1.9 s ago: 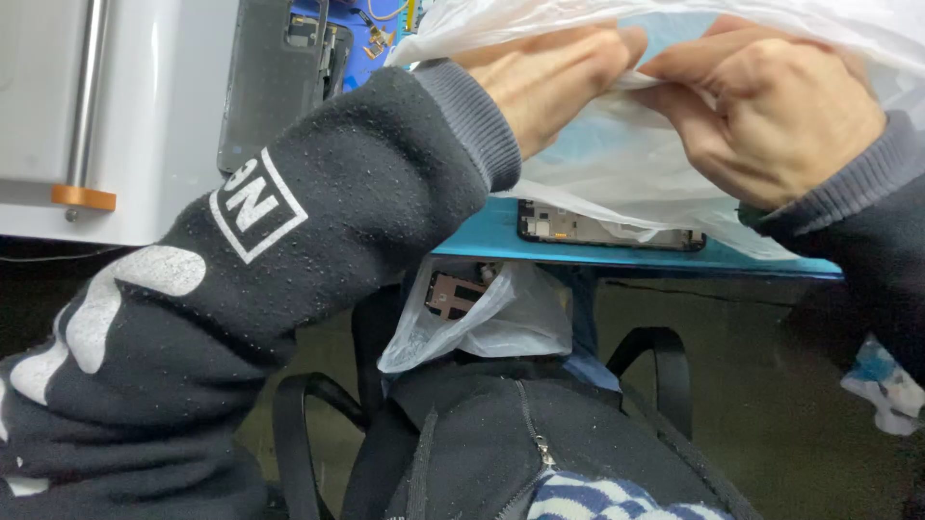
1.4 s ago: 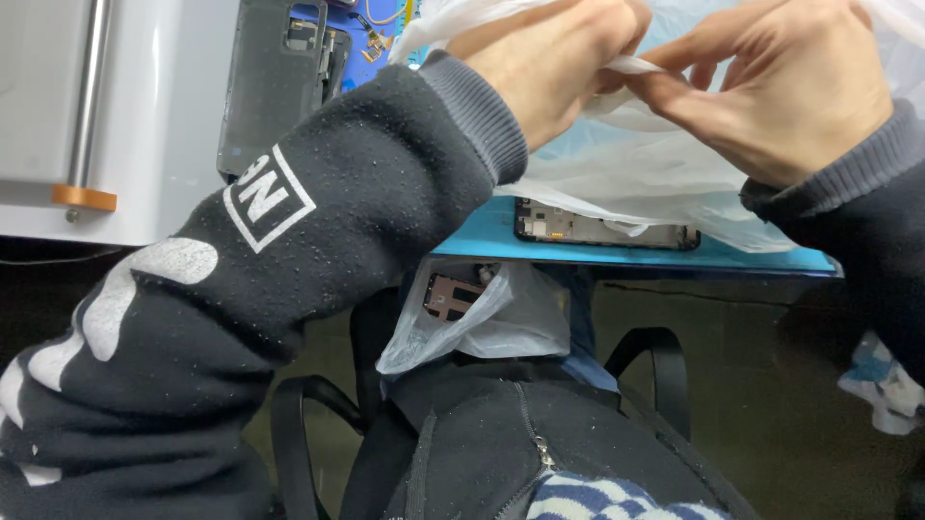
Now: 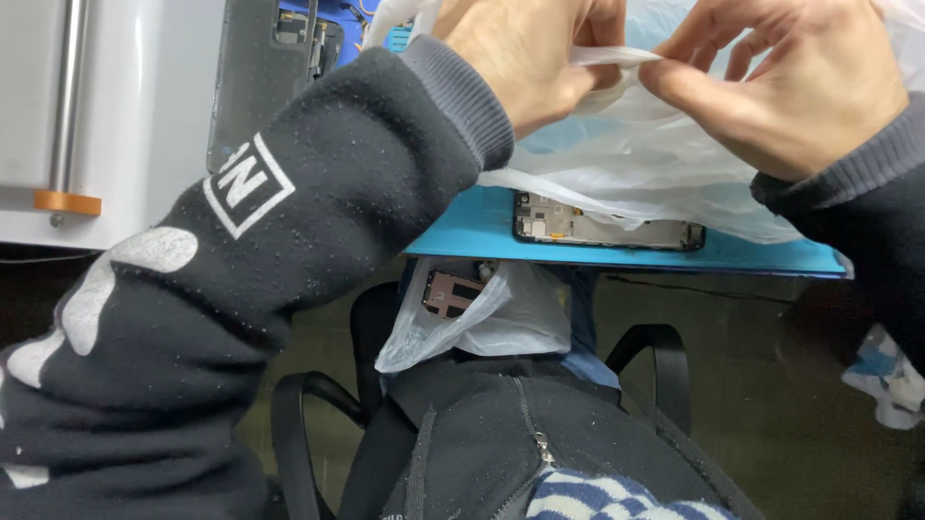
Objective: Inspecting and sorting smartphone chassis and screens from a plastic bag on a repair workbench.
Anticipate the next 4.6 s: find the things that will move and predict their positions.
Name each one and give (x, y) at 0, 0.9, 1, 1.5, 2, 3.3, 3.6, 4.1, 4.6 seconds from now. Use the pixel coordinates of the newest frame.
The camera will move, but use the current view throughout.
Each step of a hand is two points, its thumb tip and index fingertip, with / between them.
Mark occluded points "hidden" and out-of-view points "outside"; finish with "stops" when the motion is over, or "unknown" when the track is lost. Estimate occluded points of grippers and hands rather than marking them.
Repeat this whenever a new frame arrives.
left hand: (609, 70)/(598, 53) (605, 121)/(603, 58) (609, 135)/(604, 60) (592, 52)/(594, 49) (597, 86)/(580, 71) (616, 63)/(603, 13) (613, 65)/(597, 56) (597, 69)/(566, 70) (599, 71)/(577, 63)
right hand: (653, 71)/(678, 72) (651, 66)/(639, 27) (639, 88)/(635, 63) (652, 92)/(637, 46) (639, 113)/(634, 71) (662, 69)/(653, 36) (653, 75)/(646, 51) (674, 67)/(659, 54) (655, 82)/(661, 37)

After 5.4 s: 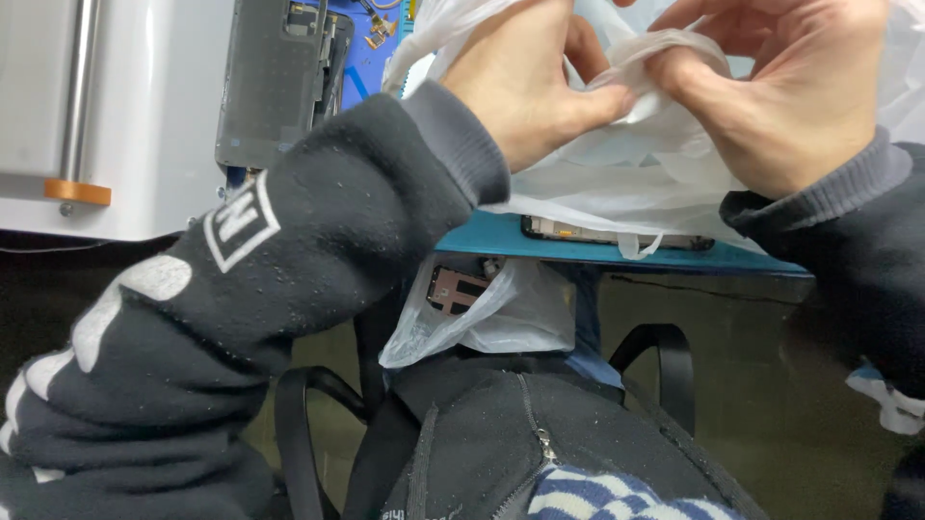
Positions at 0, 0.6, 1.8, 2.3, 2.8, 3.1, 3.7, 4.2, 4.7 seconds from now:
white plastic carrier bag: (650, 123) (646, 122) (642, 129) (637, 138) (640, 132) (638, 130) stops
left hand: (621, 96)/(597, 58) (597, 77)/(587, 42) (623, 63)/(609, 43) unknown
right hand: (681, 59)/(680, 48) (664, 63)/(675, 40) (640, 85)/(649, 51) (636, 77)/(644, 58) (647, 69)/(648, 45) (638, 68)/(648, 37) (629, 77)/(637, 51) (625, 72)/(639, 35) (654, 68)/(658, 42)

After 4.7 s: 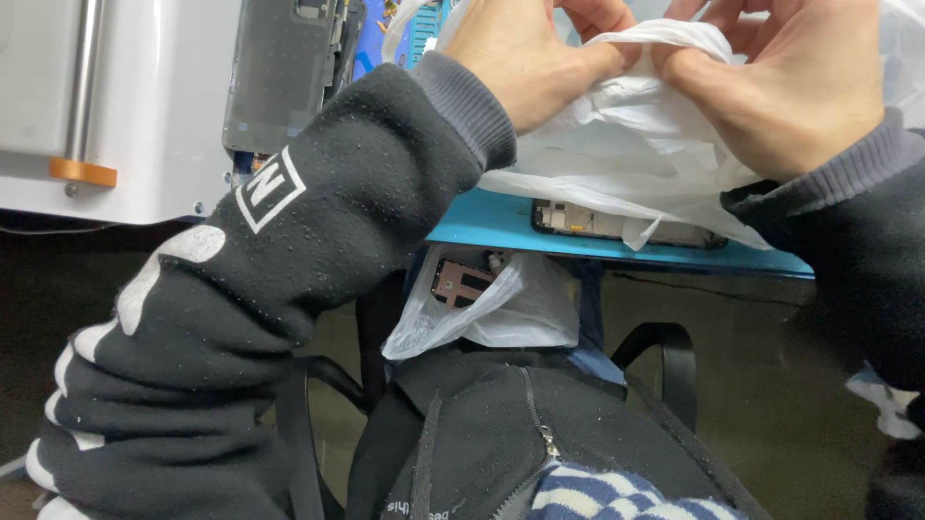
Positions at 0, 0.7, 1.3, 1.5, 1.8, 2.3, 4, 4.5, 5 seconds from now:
white plastic carrier bag: (650, 118) (649, 117) (650, 118) (649, 120) (645, 125) (643, 129) hidden hidden (683, 136)
left hand: (628, 54)/(621, 40) (620, 43)/(616, 36) (616, 53)/(612, 53) (621, 65)/(613, 55) (621, 78)/(609, 63) (592, 80)/(600, 52) (504, 149)/(508, 145) (435, 109)/(501, 46) (698, 53)/(673, 32)
right hand: (677, 57)/(682, 29) (665, 68)/(656, 28) (670, 68)/(662, 32) (670, 69)/(662, 27) (666, 72)/(662, 36) (662, 72)/(672, 34) unknown

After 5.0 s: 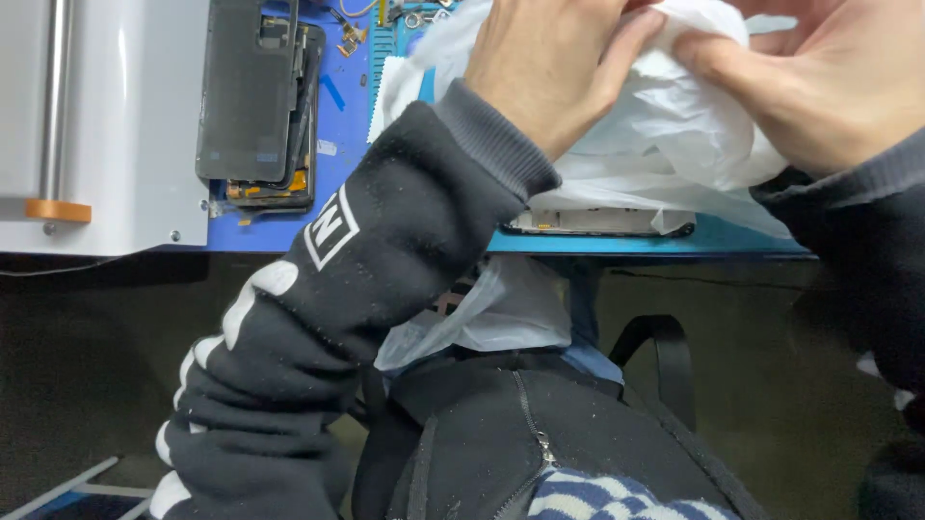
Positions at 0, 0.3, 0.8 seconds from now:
white plastic carrier bag: (650, 116) (650, 124) (643, 140)
left hand: (658, 29)/(632, 9) (642, 56)/(629, 33) (599, 119)/(628, 67)
right hand: (696, 51)/(691, 8) (662, 69)/(674, 35) (672, 69)/(679, 45)

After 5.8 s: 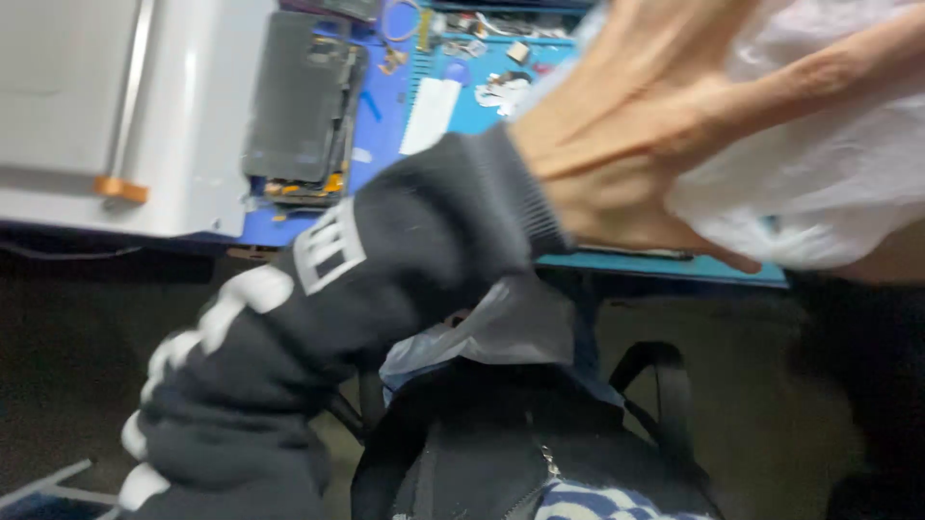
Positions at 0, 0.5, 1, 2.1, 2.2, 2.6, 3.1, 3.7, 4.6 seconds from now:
white plastic carrier bag: (809, 152) (711, 5) (670, 31) (694, 385) (667, 422) (623, 506) (596, 484) (617, 477) (629, 480)
left hand: (703, 96)/(747, 65) outside (609, 230)/(712, 180) (806, 509)/(821, 330) (748, 458)/(747, 352) (605, 445)/(621, 380) (576, 420)/(532, 423) (606, 434)/(592, 414) (641, 465)/(612, 440)

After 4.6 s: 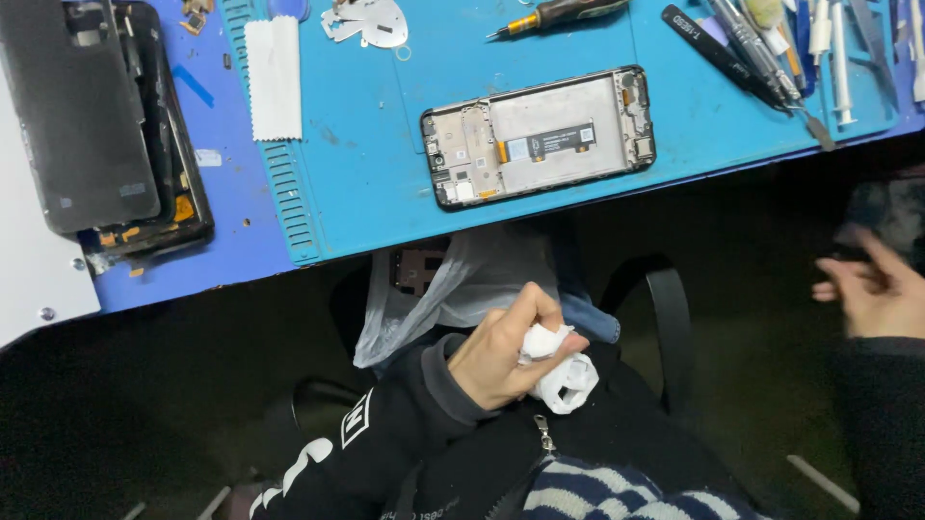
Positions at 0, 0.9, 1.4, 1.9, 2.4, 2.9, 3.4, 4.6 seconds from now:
white plastic carrier bag: (559, 370) (725, 319) (916, 311) outside hidden hidden hidden hidden
translucent plastic bag of phone parts: (455, 286) (455, 286) (455, 286) (455, 286) (454, 213) (457, 262) (470, 244) (461, 269)
rose-gold phone chassis: (419, 270) (419, 270) (419, 270) (419, 270) (419, 270) (419, 270) (419, 270) (440, 258)
left hand: (581, 348)/(549, 331) (672, 385)/(741, 323) unknown
right hand: (840, 267)/(855, 248) (713, 325)/(672, 342) (805, 304)/(802, 312) (751, 302)/(764, 296) (538, 275)/(513, 218) (539, 323)/(512, 307) (493, 328)/(462, 288) (467, 278)/(465, 256)

